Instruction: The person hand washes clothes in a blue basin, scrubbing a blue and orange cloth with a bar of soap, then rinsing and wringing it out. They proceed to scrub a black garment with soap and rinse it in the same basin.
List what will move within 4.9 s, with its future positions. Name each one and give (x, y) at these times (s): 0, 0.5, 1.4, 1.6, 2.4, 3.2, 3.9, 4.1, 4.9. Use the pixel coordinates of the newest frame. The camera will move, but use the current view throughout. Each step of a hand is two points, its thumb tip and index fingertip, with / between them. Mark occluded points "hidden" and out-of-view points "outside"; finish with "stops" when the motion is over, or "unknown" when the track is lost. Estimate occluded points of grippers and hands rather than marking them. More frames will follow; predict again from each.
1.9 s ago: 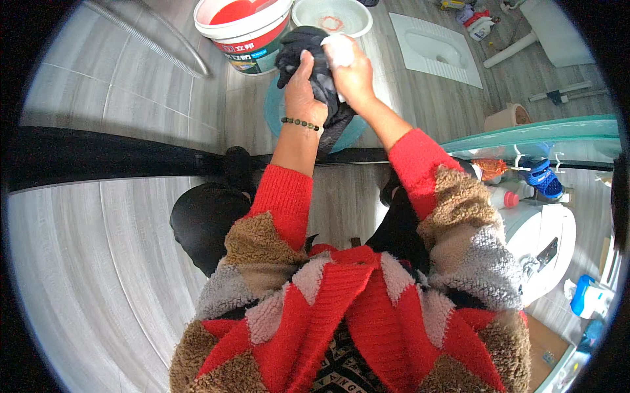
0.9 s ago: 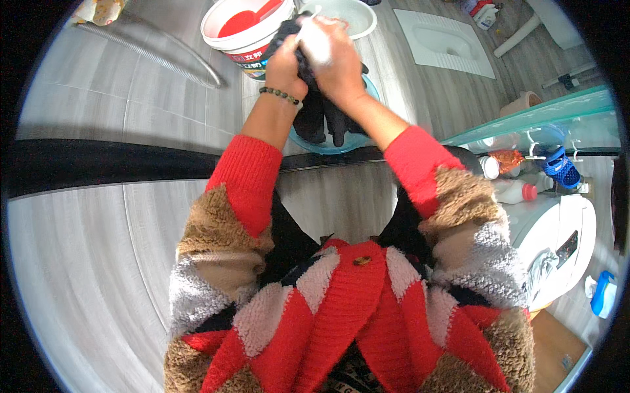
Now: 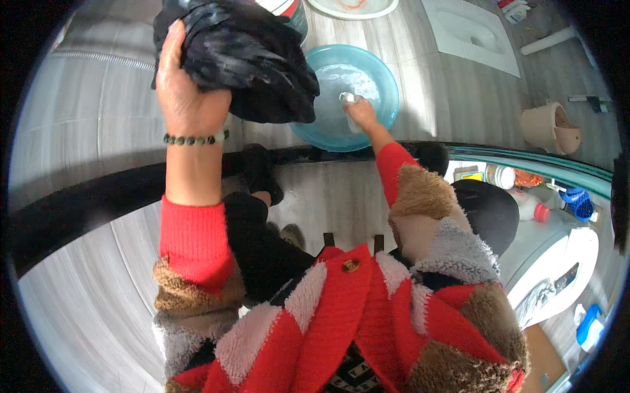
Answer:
black garment: (241, 59) (231, 66) (241, 72) (243, 71) (215, 87) (244, 73) (250, 76) (250, 82) (252, 95)
soap bar in white mesh bag: (350, 108) (324, 126) (347, 69) (350, 62) (348, 118) (348, 91) (353, 76) (350, 53) (362, 65)
left hand: (174, 29)/(198, 13) (163, 54)/(183, 43) (203, 39)/(219, 29) (206, 39)/(217, 30) (147, 96)/(176, 72) (213, 42)/(226, 31) (199, 32)/(209, 23) (193, 38)/(205, 29) (192, 43)/(214, 30)
right hand: (347, 106)/(352, 102) (337, 121)/(334, 111) (358, 44)/(350, 50) (343, 29)/(339, 39) (348, 99)/(347, 96) (343, 71)/(350, 79) (370, 21)/(366, 32) (363, 11)/(356, 21) (361, 10)/(357, 18)

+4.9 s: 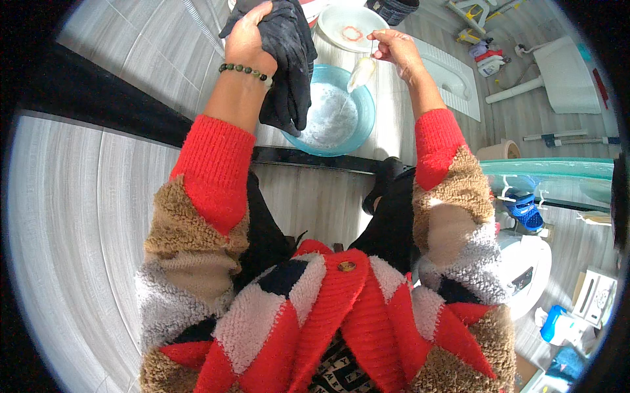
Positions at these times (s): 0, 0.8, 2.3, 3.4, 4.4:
black garment: (285, 59) (285, 63) (287, 67) (291, 77) (294, 71)
left hand: (268, 1)/(284, 1) outside/(284, 2) (273, 2)/(294, 4) (270, 15)/(283, 19) (282, 18)/(292, 23)
right hand: (374, 33)/(369, 38) (364, 41)/(361, 44) (360, 37)/(358, 41) (328, 28)/(325, 29) (312, 39)/(313, 40)

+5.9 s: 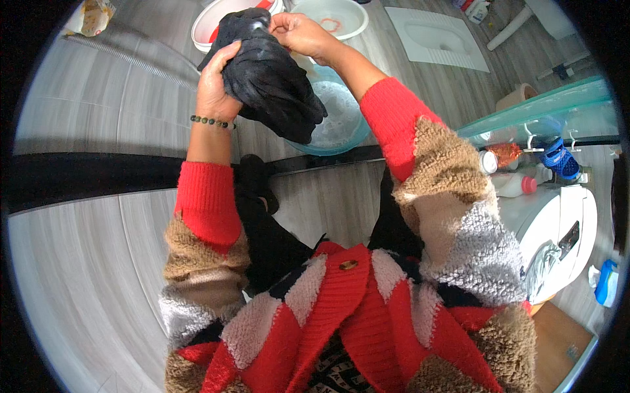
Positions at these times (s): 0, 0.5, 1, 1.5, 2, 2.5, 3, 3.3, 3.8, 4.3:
black garment: (266, 79) (266, 72) (260, 77) (255, 73) (255, 72) (251, 71) (251, 71) (253, 70) (250, 71) (244, 70)
soap bar in white mesh bag: (304, 64) (282, 48) (284, 49) (296, 37) (298, 32) (301, 31) (295, 44) (299, 55) (289, 41) (295, 36)
left hand: (232, 45)/(245, 40) (221, 49)/(236, 40) (206, 53)/(223, 43) (207, 49)/(222, 39) (208, 46)/(224, 37) (203, 45)/(219, 34) (208, 45)/(222, 35) (208, 45)/(222, 35) (198, 46)/(212, 35) (192, 46)/(207, 34)
right hand: (269, 40)/(263, 40) (280, 59)/(259, 45) (282, 60)/(278, 55) (294, 53)/(297, 43) (298, 46)/(309, 33) (298, 47)/(310, 30) (293, 30)/(294, 44) (280, 42)/(279, 49) (288, 55)/(287, 47) (298, 53)/(301, 40)

